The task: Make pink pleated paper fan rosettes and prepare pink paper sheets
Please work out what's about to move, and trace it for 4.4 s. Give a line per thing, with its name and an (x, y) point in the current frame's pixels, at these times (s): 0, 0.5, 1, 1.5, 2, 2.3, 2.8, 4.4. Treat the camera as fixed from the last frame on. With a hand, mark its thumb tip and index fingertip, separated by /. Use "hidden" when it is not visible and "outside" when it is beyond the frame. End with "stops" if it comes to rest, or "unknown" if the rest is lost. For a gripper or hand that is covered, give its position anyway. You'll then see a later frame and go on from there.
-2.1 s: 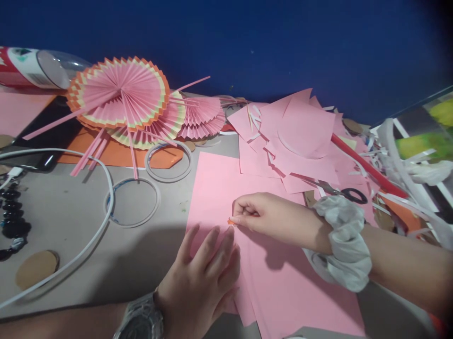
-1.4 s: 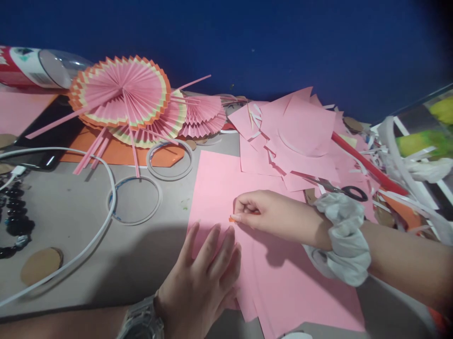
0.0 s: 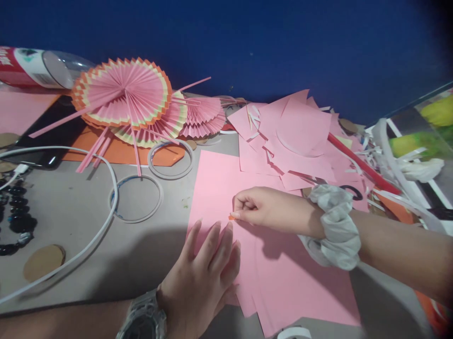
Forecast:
left hand: (240, 283)/(238, 245) (240, 283)/(238, 245) (239, 279)/(238, 244) (240, 281)/(239, 245) (240, 283)/(238, 245) (241, 282)/(238, 246) (239, 280)/(238, 245) (235, 276)/(232, 229)

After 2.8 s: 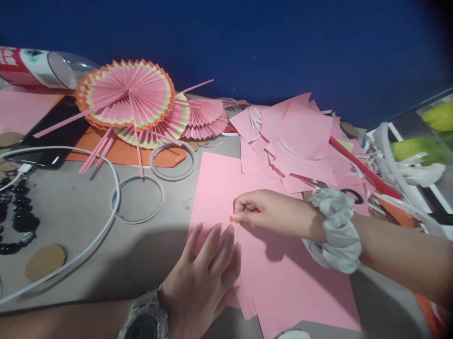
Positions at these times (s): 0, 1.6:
left hand: (239, 282)/(239, 247) (236, 278)/(233, 231)

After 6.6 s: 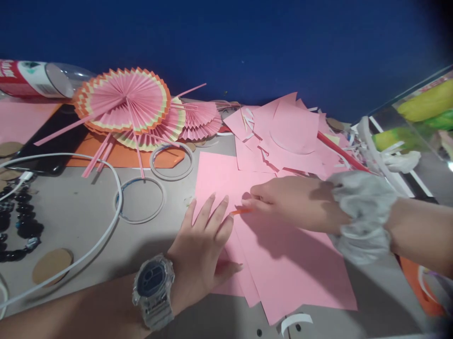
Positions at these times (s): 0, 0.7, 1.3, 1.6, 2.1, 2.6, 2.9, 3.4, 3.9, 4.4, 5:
left hand: (243, 263)/(232, 217) (242, 263)/(233, 218) (243, 260)/(232, 219) (242, 260)/(232, 216) (242, 261)/(234, 222) (241, 259)/(235, 221) (241, 260)/(236, 222) (241, 256)/(236, 223) (243, 255)/(235, 221) (238, 252)/(238, 213) (241, 253)/(241, 217)
right hand: (245, 190)/(263, 207) (247, 220)/(257, 237) (253, 204)/(269, 218) (248, 205)/(272, 214) (252, 209)/(268, 226) (253, 207)/(269, 222) (254, 207)/(268, 220) stops

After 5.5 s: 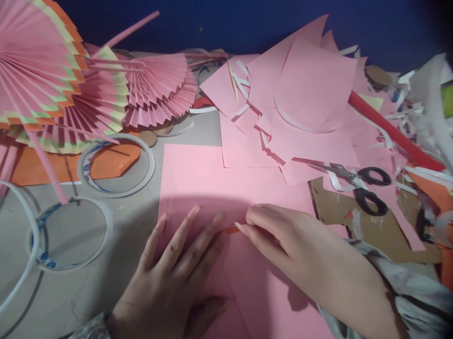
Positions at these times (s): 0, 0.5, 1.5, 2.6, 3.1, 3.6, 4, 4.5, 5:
narrow orange paper strip: (233, 229) (232, 229) (232, 228) hidden hidden (239, 226) (242, 242) (241, 241) (240, 240)
left hand: (230, 293)/(228, 235) (230, 294)/(226, 236) (224, 291)/(225, 238) (225, 304)/(224, 236) (226, 295)/(223, 234) (228, 302)/(223, 234) (234, 319)/(234, 248) (231, 331)/(235, 250) (233, 320)/(234, 248)

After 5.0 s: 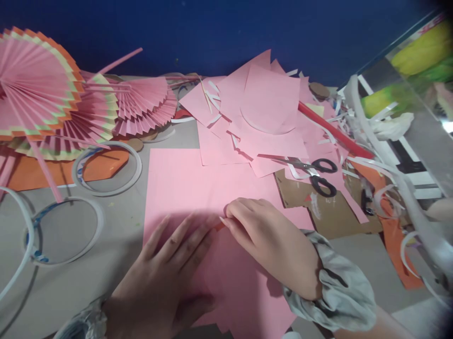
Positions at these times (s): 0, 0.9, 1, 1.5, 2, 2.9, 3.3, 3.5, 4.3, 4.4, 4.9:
narrow orange paper strip: (219, 226) (220, 226) (220, 226) (224, 222) (222, 225) (225, 218) (224, 218) (224, 217) (226, 220) (224, 219) (175, 233)
left hand: (216, 296)/(215, 234) (213, 295)/(216, 233) (213, 295)/(215, 234) (221, 293)/(221, 231) (220, 290)/(220, 228) (217, 288)/(215, 227) (217, 285)/(216, 229) (219, 288)/(216, 230) (214, 284)/(212, 229) (213, 285)/(210, 229) (178, 303)/(168, 241)
right hand: (230, 217)/(234, 227) (228, 218)/(232, 226) (228, 219)/(231, 226) (230, 222)/(233, 225) (229, 217)/(238, 225) (235, 206)/(248, 215) (236, 204)/(244, 214) (236, 203)/(244, 213) (242, 214)/(246, 221) (240, 213)/(243, 222) (190, 221)/(200, 229)

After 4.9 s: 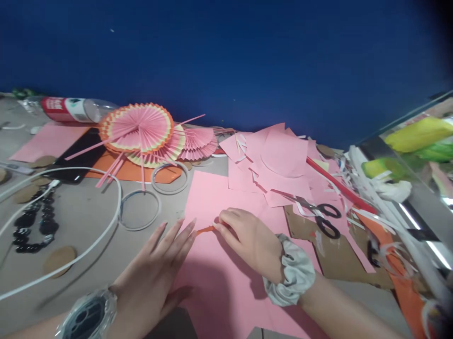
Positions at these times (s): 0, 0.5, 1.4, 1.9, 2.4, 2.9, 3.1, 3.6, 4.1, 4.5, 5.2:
narrow orange paper strip: (205, 230) (193, 235) (206, 233) (206, 232) (207, 232) (205, 231) (203, 231) (210, 225) (215, 222) stops
left hand: (198, 287)/(198, 235) (191, 302)/(194, 239) (198, 301)/(203, 235) (199, 297)/(202, 238) (200, 295)/(203, 239) (196, 308)/(201, 236) (196, 311)/(201, 234) (197, 311)/(201, 234) (215, 277)/(213, 225) (215, 279)/(215, 225) (222, 297)/(222, 237)
right hand: (218, 223)/(223, 232) (210, 228)/(215, 238) (214, 226)/(217, 231) (214, 224)/(217, 232) (214, 224)/(218, 232) (214, 226)/(218, 227) (214, 222)/(218, 225) (222, 214)/(228, 225) (226, 219)/(226, 226) (225, 220)/(225, 227) (223, 218)/(221, 225)

